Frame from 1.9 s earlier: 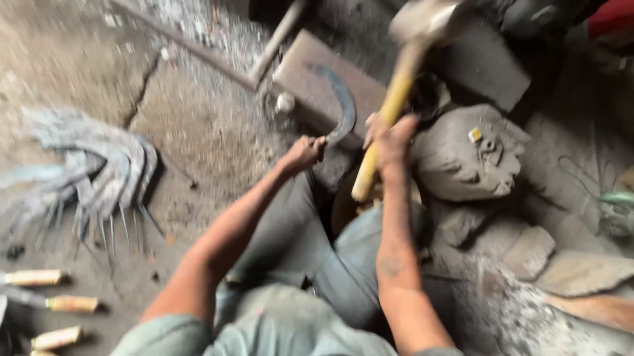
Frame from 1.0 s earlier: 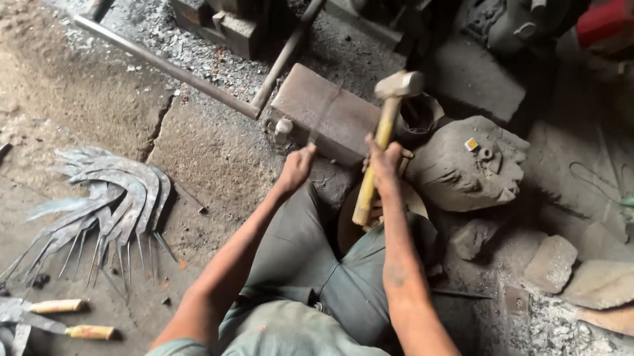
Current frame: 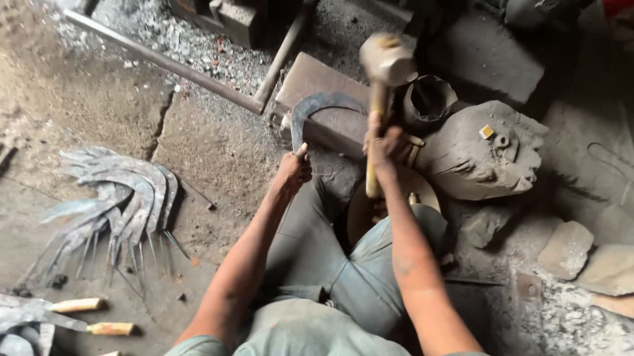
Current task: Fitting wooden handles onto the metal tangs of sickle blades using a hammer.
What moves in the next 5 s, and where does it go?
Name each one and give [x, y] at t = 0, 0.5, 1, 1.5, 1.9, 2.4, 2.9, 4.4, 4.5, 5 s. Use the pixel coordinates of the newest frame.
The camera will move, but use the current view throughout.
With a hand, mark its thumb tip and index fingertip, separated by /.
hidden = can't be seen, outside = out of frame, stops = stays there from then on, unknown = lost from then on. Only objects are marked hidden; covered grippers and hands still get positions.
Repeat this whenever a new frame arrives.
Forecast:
hammer with yellow wooden handle: [378, 104] [380, 115] [362, 133] [371, 141] [355, 146] [355, 146] [352, 135] [397, 91] [351, 120] [366, 118]
curved steel sickle blade: [306, 105] [295, 107] [288, 103] [262, 70] [271, 104] [282, 127] [286, 125] [280, 145] [277, 145] [252, 132]
left hand: [305, 144]/[303, 160] [298, 146]/[298, 163] [291, 143]/[293, 158] [281, 129]/[291, 129] [284, 134]/[284, 133] [281, 133]/[287, 139] [287, 131]/[292, 138] [272, 156]/[269, 159] [270, 155]/[267, 157] [250, 140]/[253, 146]
right hand: [373, 122]/[377, 131] [370, 126]/[372, 140] [357, 129]/[362, 146] [357, 138]/[376, 139] [322, 151]/[328, 153] [346, 141]/[364, 141] [340, 136]/[342, 142] [348, 129]/[361, 128] [337, 139]/[349, 135] [350, 133]/[362, 133]

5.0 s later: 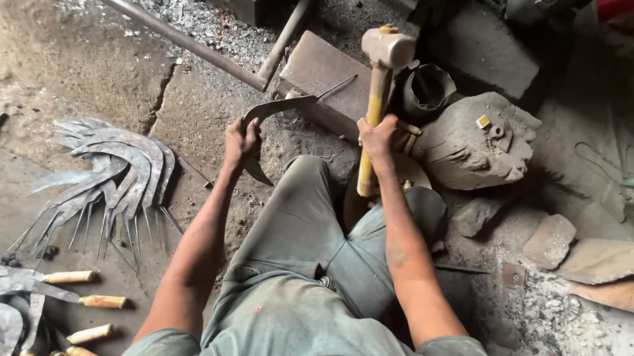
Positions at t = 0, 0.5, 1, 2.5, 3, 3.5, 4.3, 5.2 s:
hammer with yellow wooden handle: [376, 104] [357, 117] [361, 118] [365, 128] stops
curved steel sickle blade: [258, 113] [267, 127] [261, 131] [250, 91] [241, 93] [285, 103] [349, 164] [355, 181]
pale wooden handle: hidden hidden hidden [423, 198] [405, 199] [479, 185] [565, 189] [551, 157]
left hand: [255, 120]/[258, 127] [261, 135]/[259, 137] [258, 138]/[255, 141] [237, 105]/[236, 119] [226, 112]/[228, 116] [273, 111]/[280, 126] [332, 167]/[340, 173] [339, 189]/[339, 202]
right hand: [359, 119]/[371, 120] [343, 131]/[350, 132] [349, 127]/[355, 128] [437, 198]/[440, 204] [396, 205]/[413, 203] [480, 195]/[493, 192] [626, 173]/[608, 180] [630, 124]/[605, 139]

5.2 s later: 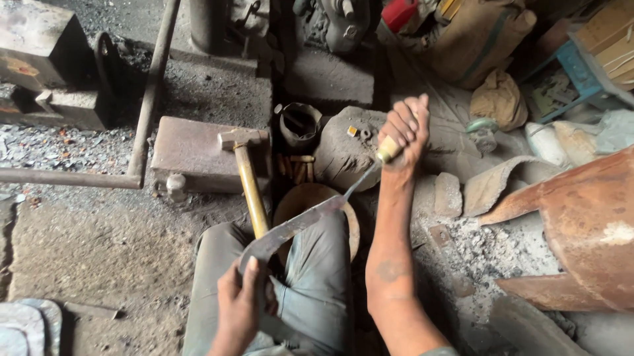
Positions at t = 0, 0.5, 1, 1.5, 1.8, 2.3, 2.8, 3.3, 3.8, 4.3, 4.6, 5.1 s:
curved steel sickle blade: [266, 245] [282, 274] [275, 268] [276, 248] [295, 251] [285, 266] [247, 275] [110, 278] [107, 256] [123, 252] [138, 253] [149, 286]
pale wooden handle: [392, 144] [365, 141] [353, 149] [355, 165] [356, 172] [358, 183] [381, 187] hidden hidden hidden hidden hidden
orange-brown wooden handle: [345, 205] [345, 205] [345, 205] [345, 205] [345, 205] [345, 205] [345, 205] [345, 205] [345, 205] [345, 205] [338, 224] [353, 187]
left hand: [254, 262]/[262, 272] [272, 293]/[274, 298] [270, 289]/[271, 291] [260, 272]/[259, 280] [280, 271]/[285, 273] [276, 287]/[270, 292] [232, 306]/[231, 291] [97, 306]/[108, 314] [97, 268]/[107, 287] [115, 268]/[127, 288] [133, 268]/[136, 271] [141, 305]/[149, 300]
right hand: [421, 99]/[415, 115] [378, 91]/[377, 106] [369, 112]/[365, 110] unknown

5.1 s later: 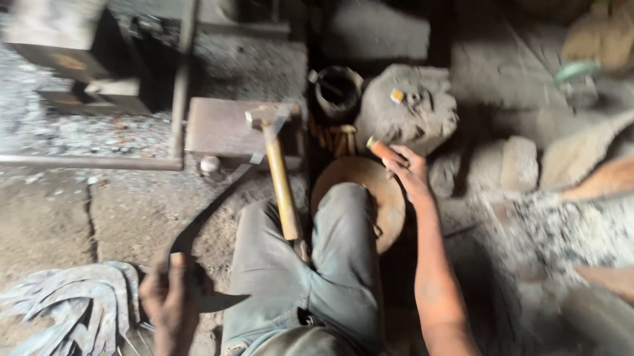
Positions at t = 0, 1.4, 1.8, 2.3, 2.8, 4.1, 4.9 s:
hammer with yellow wooden handle: [277, 168] [277, 168] [277, 168] [277, 168] [277, 168] [221, 105] [230, 173]
curved steel sickle blade: [184, 241] [228, 262] [238, 271] [226, 256] [198, 195] [194, 168] hidden
orange-brown wooden handle: [384, 152] [318, 158] [287, 177] [259, 176] [175, 195] [135, 150] [165, 158]
left hand: [177, 257]/[185, 253] [230, 290]/[235, 290] [235, 288]/[247, 286] [218, 277]/[222, 278] [186, 193]/[157, 173] [217, 120]/[208, 135] [225, 130]/[222, 128]
right hand: [389, 158]/[394, 149] [360, 61]/[355, 85] [316, 76]/[320, 97] [309, 66]/[314, 101] [209, 144]/[224, 124] [216, 109]/[227, 110] [205, 167]/[227, 171]

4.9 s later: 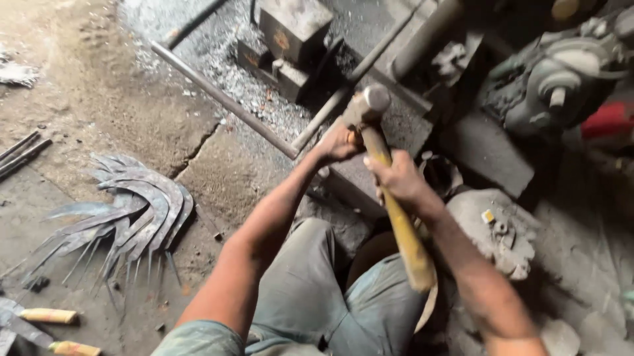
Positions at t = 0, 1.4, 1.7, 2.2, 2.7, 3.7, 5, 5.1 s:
hammer with yellow wooden handle: [386, 178] [396, 190] [389, 212] [380, 212] [384, 191] [520, 177] [380, 221] [390, 229]
curved steel sickle blade: hidden hidden [315, 182] [301, 195] hidden hidden [320, 188] [319, 197]
orange-brown wooden handle: [352, 137] [349, 144] [348, 112] [352, 128] [350, 165] [340, 159] [320, 133] [311, 130]
left hand: [363, 146]/[362, 143] [364, 156]/[353, 155] [359, 125]/[355, 128] [352, 137]/[347, 140] [353, 168]/[341, 172] [355, 162]/[342, 167] [321, 147]/[319, 143] [318, 146]/[316, 141]
right hand: [366, 161]/[374, 175] [380, 187]/[381, 197] [378, 197]/[380, 208] [386, 186]/[380, 197] [394, 179]/[380, 188] [553, 167]/[501, 164] [384, 189]/[383, 199] [400, 190]/[392, 203]

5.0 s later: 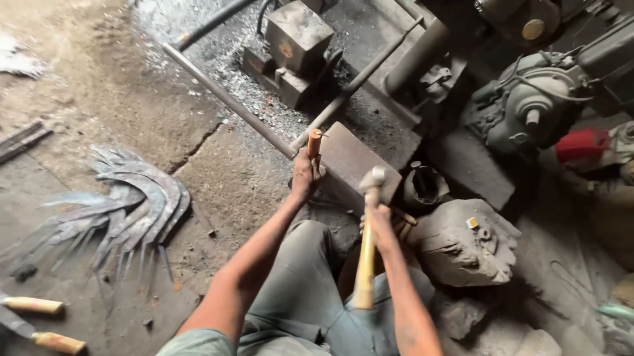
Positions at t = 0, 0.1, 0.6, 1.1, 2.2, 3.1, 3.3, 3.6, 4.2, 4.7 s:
hammer with yellow wooden handle: [369, 229] [379, 237] [446, 164] [384, 194] [368, 230] [369, 228] [394, 217] [480, 182] [421, 173] [429, 183]
curved steel sickle blade: [312, 196] [311, 205] [272, 287] [273, 286] [274, 264] [341, 153] [344, 162] [358, 166] [350, 164] [332, 160]
orange-brown wooden handle: [314, 143] [306, 141] [328, 184] [330, 182] [330, 168] [312, 223] [307, 229] [310, 231] [308, 236] [305, 247]
left hand: [314, 156]/[312, 152] [311, 156]/[310, 150] [322, 193]/[319, 203] [323, 191]/[322, 202] [332, 176]/[321, 190] [312, 199]/[317, 194] [328, 198]/[325, 213] [334, 203]/[329, 219] [331, 205]/[327, 222] [320, 210]/[318, 229]
right hand: [374, 198]/[373, 208] [388, 200]/[381, 212] [465, 131]/[441, 145] [384, 167]/[378, 191] [367, 200]/[366, 217] [368, 209]/[367, 224] [400, 206]/[390, 215] [410, 183]/[403, 190] [400, 174]/[399, 185] [408, 182]/[414, 192]

